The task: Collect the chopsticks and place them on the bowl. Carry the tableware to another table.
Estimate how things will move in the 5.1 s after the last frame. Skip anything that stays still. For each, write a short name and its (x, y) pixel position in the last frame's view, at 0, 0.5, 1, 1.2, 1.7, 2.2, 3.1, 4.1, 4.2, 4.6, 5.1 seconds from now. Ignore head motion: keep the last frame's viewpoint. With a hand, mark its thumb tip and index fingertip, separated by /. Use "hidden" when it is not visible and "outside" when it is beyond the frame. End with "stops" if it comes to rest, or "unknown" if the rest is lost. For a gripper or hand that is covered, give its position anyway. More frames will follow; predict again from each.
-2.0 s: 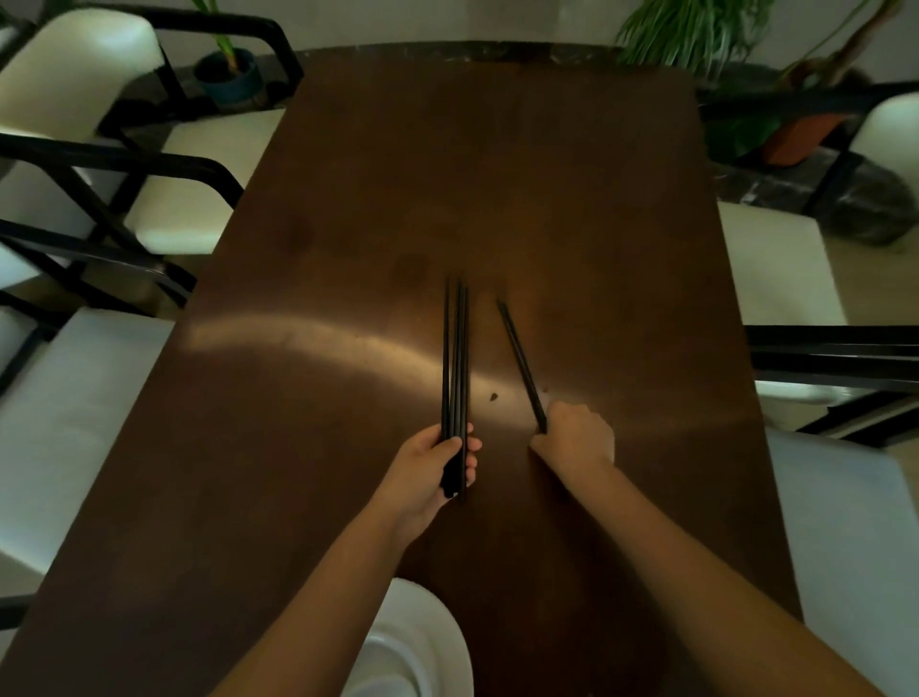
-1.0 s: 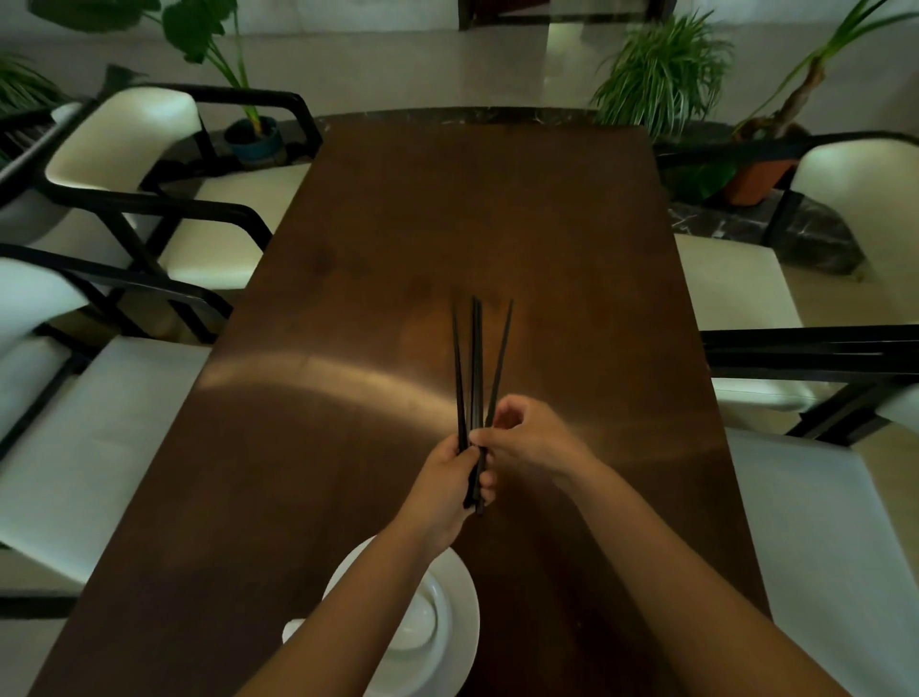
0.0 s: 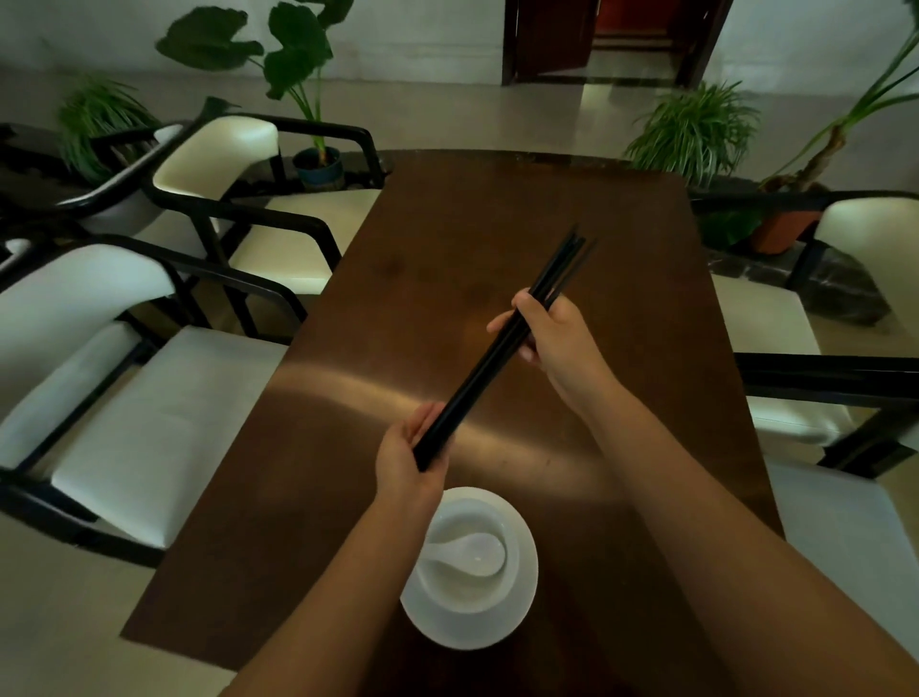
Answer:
bundle of black chopsticks: (495, 354) (428, 412) (426, 484) (436, 510) (433, 532) (429, 531) (434, 534) (617, 626) (675, 664) outside outside
white ceramic spoon: (459, 553) (459, 553) (459, 553) (459, 553) (459, 553) (459, 553) (459, 553) (663, 654) (731, 696) outside hidden
small white bowl: (468, 560) (468, 560) (468, 560) (468, 560) (468, 560) (468, 560) (468, 560) (687, 667) outside outside hidden
white round plate: (468, 569) (468, 569) (468, 569) (468, 569) (468, 569) (468, 569) (467, 566) (652, 670) outside outside outside
left hand: (414, 415)/(445, 405) (353, 469)/(375, 478) (359, 560)/(380, 544) (367, 589)/(390, 572) (368, 614)/(389, 601) (361, 605)/(385, 613) (408, 536)/(422, 523) (593, 622)/(612, 611) (663, 663)/(682, 652) outside outside
right hand: (519, 290)/(511, 302) (477, 345)/(474, 346) (466, 424)/(468, 427) (470, 450)/(475, 450) (463, 467)/(467, 469) (473, 455)/(476, 466) (528, 588)/(530, 560) outside outside outside unknown

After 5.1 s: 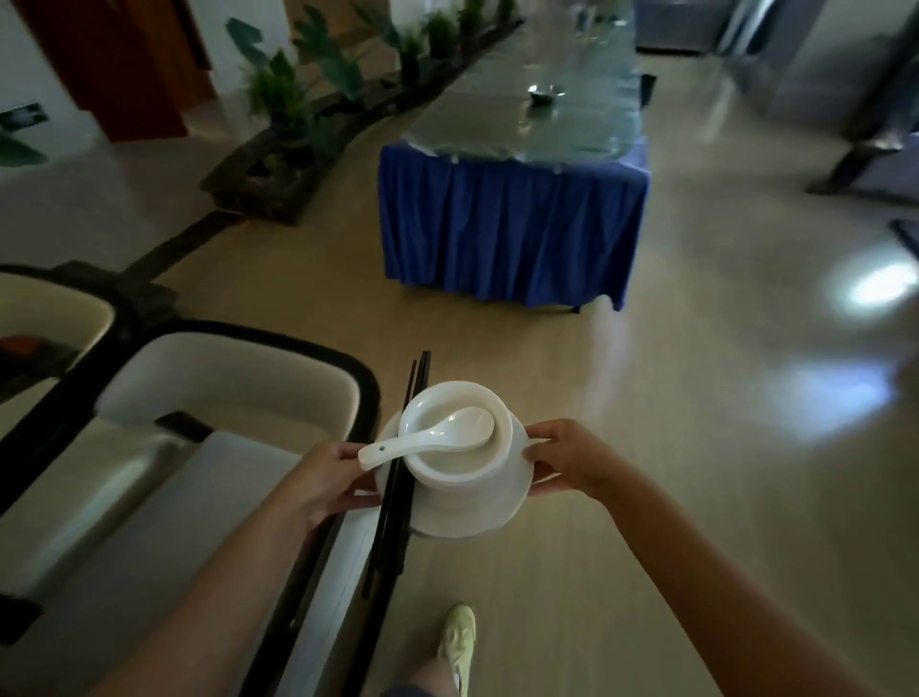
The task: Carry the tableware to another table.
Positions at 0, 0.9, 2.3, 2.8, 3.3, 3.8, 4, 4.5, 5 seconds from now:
bundle of black chopsticks: (399, 469) (637, 256) (706, 116) (663, 100) (635, 96) (618, 106) (608, 116) (593, 131) (590, 134)
white ceramic spoon: (434, 437) (671, 227) (727, 91) (678, 75) (645, 73) (625, 83) (615, 93) (598, 107) (599, 107)
small white bowl: (455, 434) (677, 238) (724, 100) (674, 83) (640, 80) (619, 89) (610, 99) (594, 113) (595, 113)
white round plate: (455, 467) (660, 276) (708, 134) (661, 115) (628, 110) (608, 119) (599, 129) (587, 143) (580, 145)
left hand: (380, 463)/(388, 460) (621, 258)/(631, 256) (688, 124)/(699, 117) (652, 106)/(659, 100) (630, 97)/(632, 95) (617, 106)/(616, 104) (609, 114)/(606, 113) (595, 126)/(590, 126) (595, 136)/(592, 141)
right hand: (531, 457)/(506, 444) (730, 258)/(711, 256) (746, 111)/(737, 108) (690, 93)/(683, 91) (648, 86)/(641, 86) (621, 93)/(615, 96) (612, 103)/(603, 107) (597, 118)/(589, 122) (577, 111)/(576, 117)

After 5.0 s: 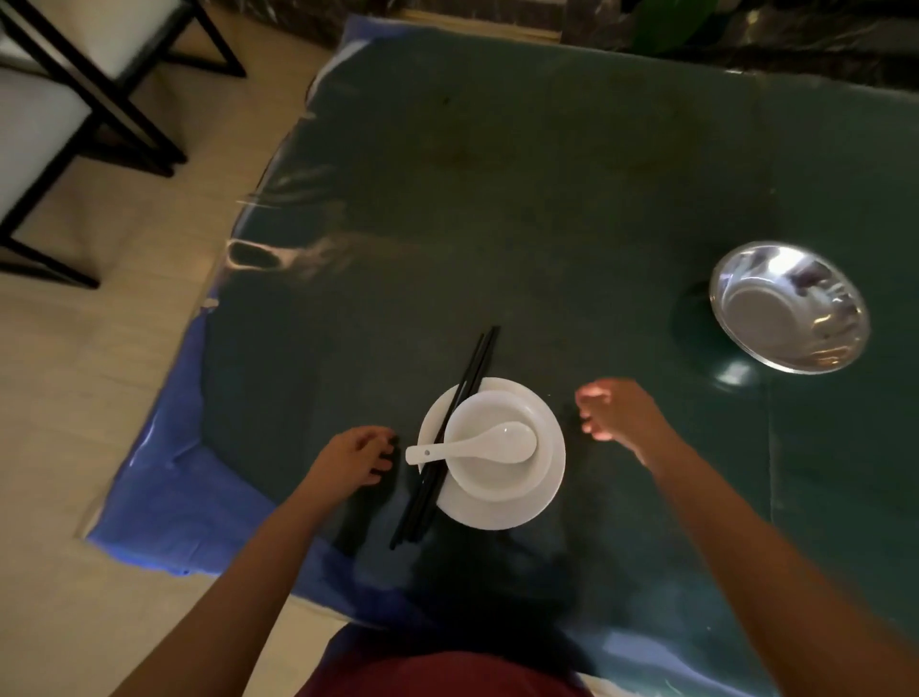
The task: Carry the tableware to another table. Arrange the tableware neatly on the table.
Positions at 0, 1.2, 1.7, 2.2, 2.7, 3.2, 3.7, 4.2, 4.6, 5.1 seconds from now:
bundle of black chopsticks: (444, 437) (372, 365) (341, 247) (341, 242) stops
white ceramic spoon: (478, 447) (478, 447) (478, 447) (478, 447) (478, 447) (478, 447) (478, 443) (480, 426) (457, 325) (416, 237)
left hand: (382, 436)/(395, 434) (329, 421)/(343, 414) (318, 300)/(321, 290) (326, 300)/(305, 271) (325, 313)/(323, 276) (340, 321)/(348, 304) (434, 438)/(436, 438) (428, 429)/(442, 430) (402, 352)/(413, 343) (390, 275)/(398, 267)
right hand: (580, 402)/(575, 404) (414, 265)/(409, 269) (370, 170)/(363, 167) (355, 164)/(361, 169) (356, 195)/(357, 168) (401, 238)/(397, 228) (516, 416)/(505, 393) (527, 414)/(515, 393) (502, 303)/(491, 293) (437, 210)/(425, 208)

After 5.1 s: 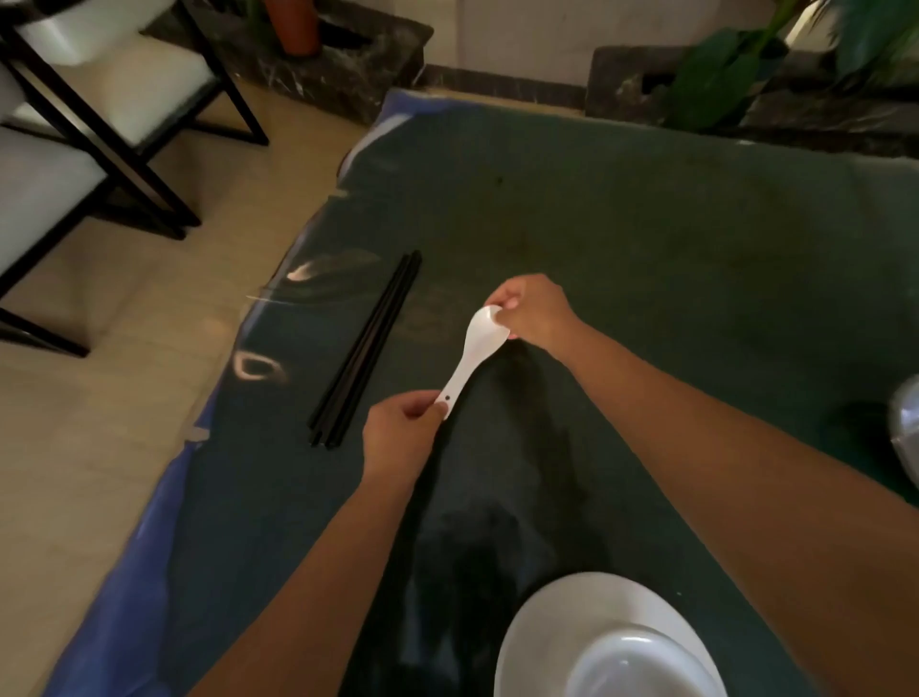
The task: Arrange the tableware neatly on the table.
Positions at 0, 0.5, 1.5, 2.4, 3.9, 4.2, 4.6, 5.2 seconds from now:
white ceramic spoon: (475, 352) (486, 336) stops
small white bowl: (639, 675) (639, 675) outside (613, 420) (603, 374) stops
white round plate: (609, 661) (609, 661) (609, 661) (609, 661) (596, 690) (607, 696) (723, 567) (744, 476)
left hand: (442, 404)/(453, 395) (464, 384)/(468, 379) outside/(590, 695) (583, 478)/(574, 403) outside/(521, 663) outside/(522, 655) (678, 585)/(662, 507) (721, 534)/(720, 465)
right hand: (501, 315)/(484, 311) (505, 298)/(491, 291) outside/(708, 666) (677, 444)/(677, 381) outside/(684, 683) outside/(708, 681) (843, 624)/(831, 559) (811, 543)/(820, 495)

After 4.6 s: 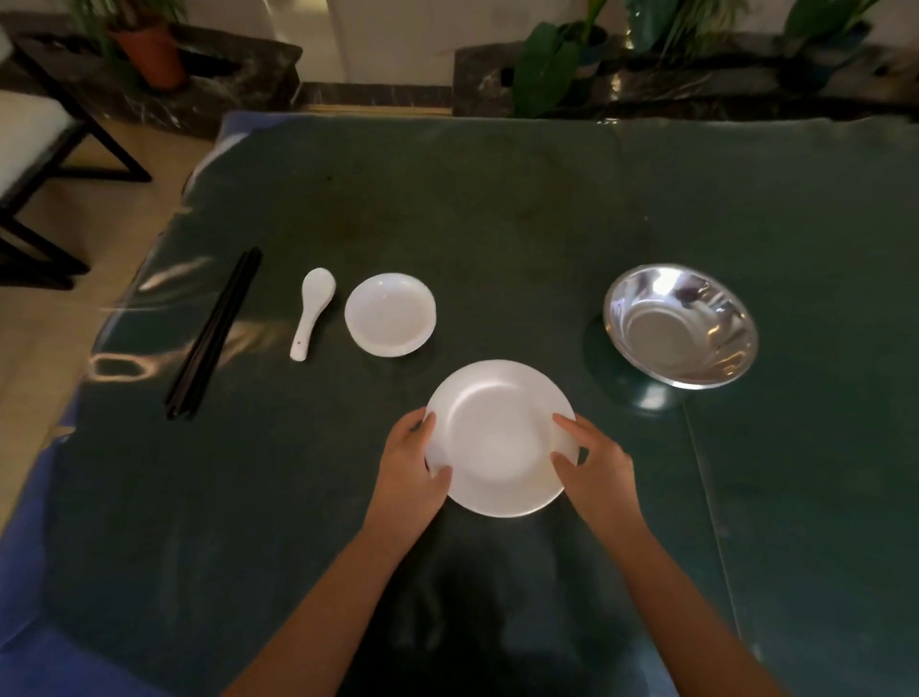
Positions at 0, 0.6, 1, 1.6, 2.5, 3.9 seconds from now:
small white bowl: (391, 313) (391, 313) (391, 313) (391, 313) (388, 313) (342, 275)
white round plate: (500, 437) (517, 372) (516, 370) (513, 324) (527, 311) (527, 311)
left hand: (446, 448)/(433, 398) (488, 411)/(482, 363) (483, 438)/(495, 412) (482, 380)/(493, 357) (338, 307)/(343, 315) (305, 375)/(307, 338)
right hand: (560, 447)/(555, 408) (551, 404)/(556, 369) (552, 430)/(541, 410) (548, 381)/(538, 360) (430, 305)/(438, 299) (321, 270)/(319, 257)

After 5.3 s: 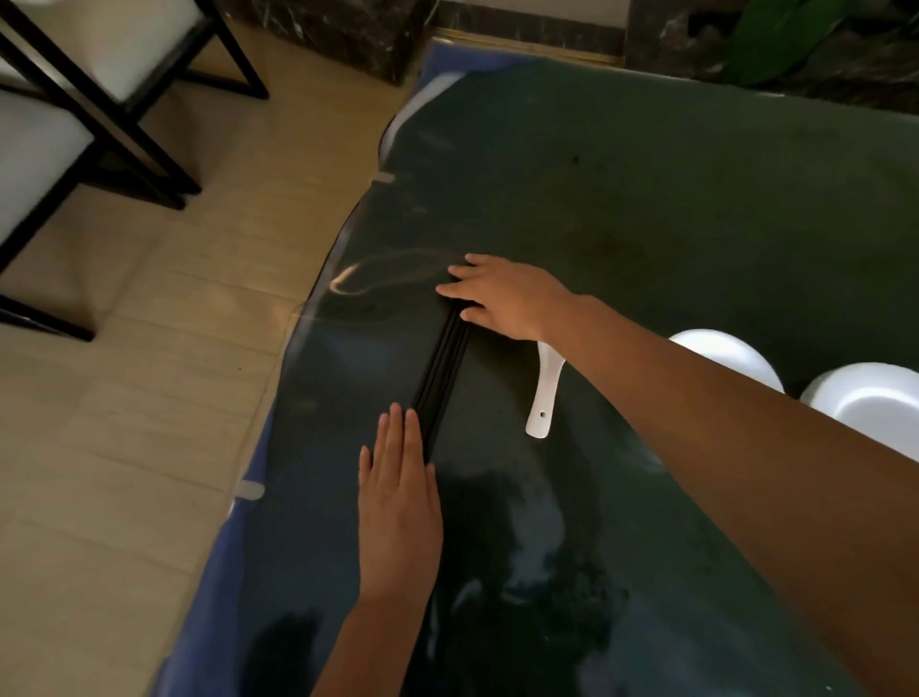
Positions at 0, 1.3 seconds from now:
bundle of black chopsticks: (439, 381) (474, 368)
left hand: (427, 461)/(405, 408) (469, 485)/(453, 421)
right hand: (463, 310)/(436, 279) (483, 300)/(485, 245)

